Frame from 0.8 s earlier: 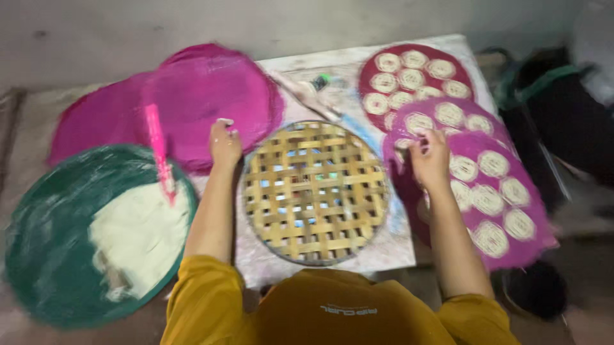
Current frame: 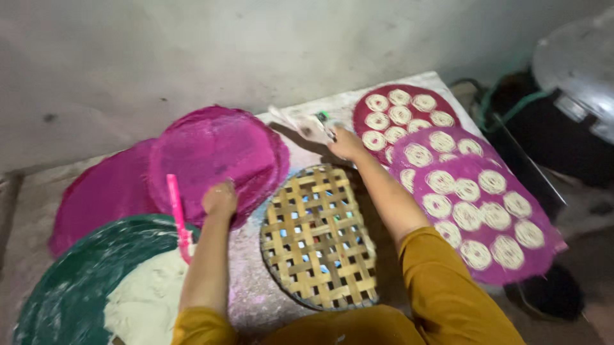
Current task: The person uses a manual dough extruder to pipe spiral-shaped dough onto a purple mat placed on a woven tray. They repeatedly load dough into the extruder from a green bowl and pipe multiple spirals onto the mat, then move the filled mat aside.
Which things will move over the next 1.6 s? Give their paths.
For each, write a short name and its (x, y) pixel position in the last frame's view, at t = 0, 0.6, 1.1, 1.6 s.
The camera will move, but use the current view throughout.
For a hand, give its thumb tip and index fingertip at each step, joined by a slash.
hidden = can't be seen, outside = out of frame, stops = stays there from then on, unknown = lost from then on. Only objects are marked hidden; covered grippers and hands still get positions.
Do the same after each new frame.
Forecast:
purple round mat: (213, 161) (319, 223) stops
manual dough extruder: (307, 128) (442, 179) (315, 305) outside
left hand: (235, 181)/(233, 179) (351, 272)/(357, 262) (329, 317)/(323, 276) outside
right hand: (321, 138)/(324, 126) (450, 221)/(440, 197) (364, 322)/(351, 294) outside

